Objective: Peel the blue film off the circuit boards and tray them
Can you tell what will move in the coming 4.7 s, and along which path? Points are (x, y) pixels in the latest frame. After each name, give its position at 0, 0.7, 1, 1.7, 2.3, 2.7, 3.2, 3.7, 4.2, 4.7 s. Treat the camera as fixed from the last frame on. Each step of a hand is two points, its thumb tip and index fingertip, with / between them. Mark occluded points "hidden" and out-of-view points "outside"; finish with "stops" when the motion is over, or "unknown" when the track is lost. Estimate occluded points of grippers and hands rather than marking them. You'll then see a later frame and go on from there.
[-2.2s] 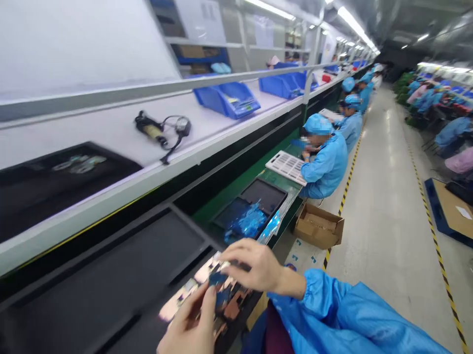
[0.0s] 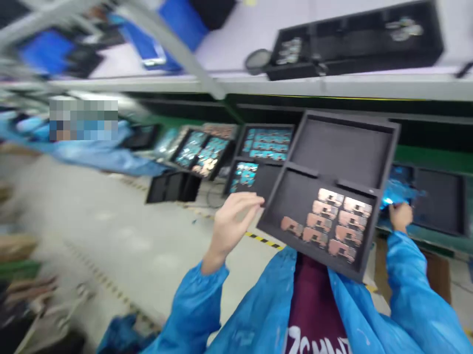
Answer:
copper circuit board: (246, 182) (232, 180) (272, 199) (342, 237) (338, 231) (306, 193) (297, 216) stops
copper circuit board: (248, 174) (248, 174) (248, 174) (248, 174) (248, 174) (248, 174) (248, 174) (248, 174) (246, 175) (297, 207)
blue film piece: (246, 182) (231, 180) (272, 198) (344, 237) (338, 237) (379, 256) (398, 220) hidden hidden hidden
blue film piece: (248, 174) (248, 174) (248, 174) (248, 174) (248, 174) (248, 174) (248, 174) (248, 174) (247, 175) (300, 204)
left hand: (256, 204)/(262, 202) (237, 180)/(235, 180) (263, 201)/(264, 192) (345, 234)/(343, 225) (339, 226)/(339, 213) (304, 196)/(305, 190) (299, 211)/(300, 215) (229, 192)/(234, 189) (241, 181)/(246, 176) (287, 219)/(288, 207)

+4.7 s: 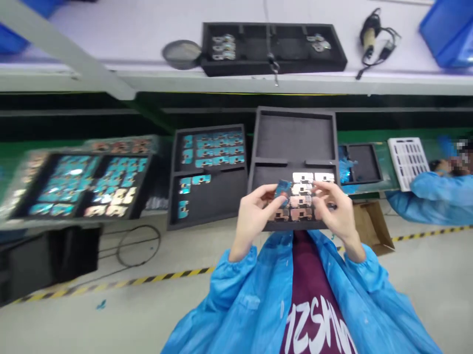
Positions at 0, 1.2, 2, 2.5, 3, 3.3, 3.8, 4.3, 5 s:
copper circuit board: (283, 190) (308, 188) (284, 188) (280, 189) stops
copper circuit board: (183, 208) (183, 208) (183, 208) (182, 206) (181, 203) (184, 202) (189, 197) (303, 189) (315, 192)
blue film piece: (283, 188) (306, 192) (368, 191) (344, 175) hidden hidden hidden hidden hidden
blue film piece: (183, 208) (183, 208) (183, 208) (183, 206) (182, 203) (185, 201) (190, 197) (304, 186) (314, 190)
left hand: (282, 196)/(277, 189) (307, 195)/(304, 188) (282, 181)/(286, 184) (247, 185)/(249, 177) (177, 212)/(183, 203) (185, 207)/(183, 204) (192, 200)/(187, 198) (306, 194)/(305, 187) (317, 193)/(318, 188)
right hand: (318, 197)/(316, 186) (316, 197)/(309, 197) (373, 195)/(372, 196) (344, 173)/(345, 176) (342, 168)/(346, 172) (347, 198)/(351, 195) (362, 200)/(363, 198) (308, 190)/(310, 187) (326, 187)/(323, 183)

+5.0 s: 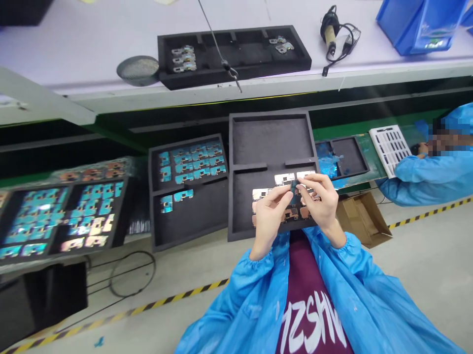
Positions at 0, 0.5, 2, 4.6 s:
copper circuit board: (294, 191) (286, 186) (262, 180) (262, 180)
copper circuit board: (166, 204) (166, 204) (166, 202) (285, 198)
blue film piece: (294, 189) (288, 197) hidden hidden
blue film piece: (166, 204) (166, 204) (167, 202) (281, 197)
left hand: (293, 192)/(294, 187) (283, 187)/(286, 185) (168, 211)/(172, 203) (288, 199)/(284, 193)
right hand: (301, 185)/(297, 181) (301, 200)/(293, 201) unknown

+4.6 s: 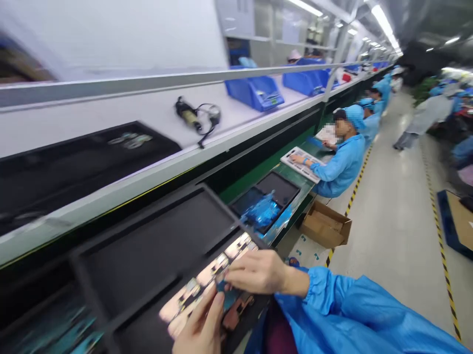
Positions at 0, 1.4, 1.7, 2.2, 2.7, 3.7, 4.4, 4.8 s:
copper circuit board: (224, 286) (140, 330) (149, 324) (153, 326) stops
copper circuit board: outside outside outside outside outside outside (227, 280) (235, 284)
blue film piece: (224, 285) (285, 214) (286, 208) (269, 205) hidden hidden hidden hidden
blue film piece: outside outside outside outside outside outside (225, 280) (233, 283)
left hand: (223, 289)/(219, 282) (132, 333)/(133, 328) (137, 335)/(136, 335) outside outside outside (220, 286)/(219, 275) (232, 280)/(233, 276)
right hand: (227, 283)/(227, 278) (285, 214)/(290, 211) (284, 205)/(287, 205) (266, 205)/(270, 204) (263, 204)/(263, 204) (275, 213)/(278, 209) (227, 286)/(229, 264) (233, 278)/(239, 271)

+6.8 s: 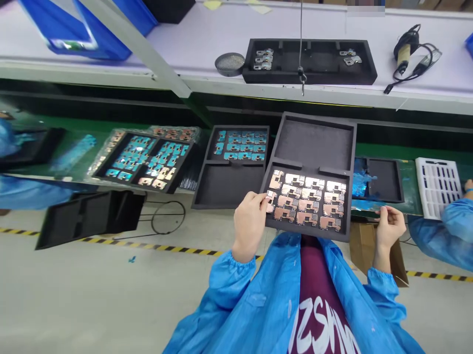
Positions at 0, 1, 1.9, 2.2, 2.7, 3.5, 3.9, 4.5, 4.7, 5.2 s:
copper circuit board: (258, 156) (256, 153) (310, 196) (316, 196) (324, 198) (307, 186) (337, 160) (338, 142) (340, 140) (338, 137)
blue film piece: (378, 209) (362, 179) hidden hidden hidden hidden hidden hidden hidden hidden
blue film piece: (258, 156) (255, 153) (311, 194) (318, 194) (326, 197) (319, 205) (366, 186) (355, 184) (354, 184) (348, 184)
left hand: (265, 198)/(270, 197) (254, 156)/(259, 154) (312, 196)/(311, 195) (319, 192)/(317, 195) (324, 200)/(325, 196) (310, 182)/(304, 180) (340, 158)/(337, 159) (340, 143)/(342, 138) (340, 140)/(341, 141) (340, 137)/(335, 140)
right hand: (381, 206)/(383, 208) (357, 181)/(360, 182) (310, 190)/(309, 190) (324, 190)/(318, 189) (332, 194)/(327, 191) (331, 216)/(327, 217) (370, 188)/(369, 188) (355, 184)/(355, 182) (355, 185)/(353, 183) (349, 183)/(347, 183)

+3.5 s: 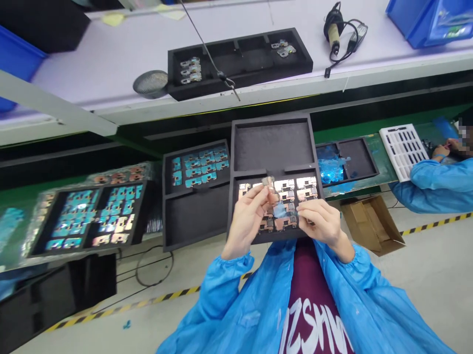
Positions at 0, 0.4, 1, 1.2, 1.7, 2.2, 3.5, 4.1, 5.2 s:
copper circuit board: (270, 192) (298, 154) (297, 135) (299, 132) (297, 129) stops
copper circuit board: (208, 177) (208, 177) (208, 177) (208, 177) (208, 177) (208, 177) (200, 170) (286, 203) (295, 200)
blue film piece: (281, 209) (340, 169) (332, 169) (332, 169) (327, 170) (327, 170) hidden hidden hidden
blue film piece: (208, 177) (208, 177) (208, 177) (208, 177) (208, 177) (208, 177) (200, 170) (286, 202) (295, 202)
left hand: (269, 188)/(266, 187) (300, 152)/(298, 153) (299, 135)/(300, 130) (299, 133)/(300, 133) (298, 130)/(295, 133) (298, 128)/(295, 131) (209, 172)/(202, 169) (286, 201)/(283, 199) (295, 196)/(293, 192)
right hand: (301, 215)/(294, 219) (344, 170)/(343, 170) (332, 169)/(332, 168) (333, 170)/(331, 169) (327, 170)/(326, 170) (328, 170)/(327, 171) (355, 207)/(358, 204) (285, 199)/(291, 197) (306, 200)/(298, 199)

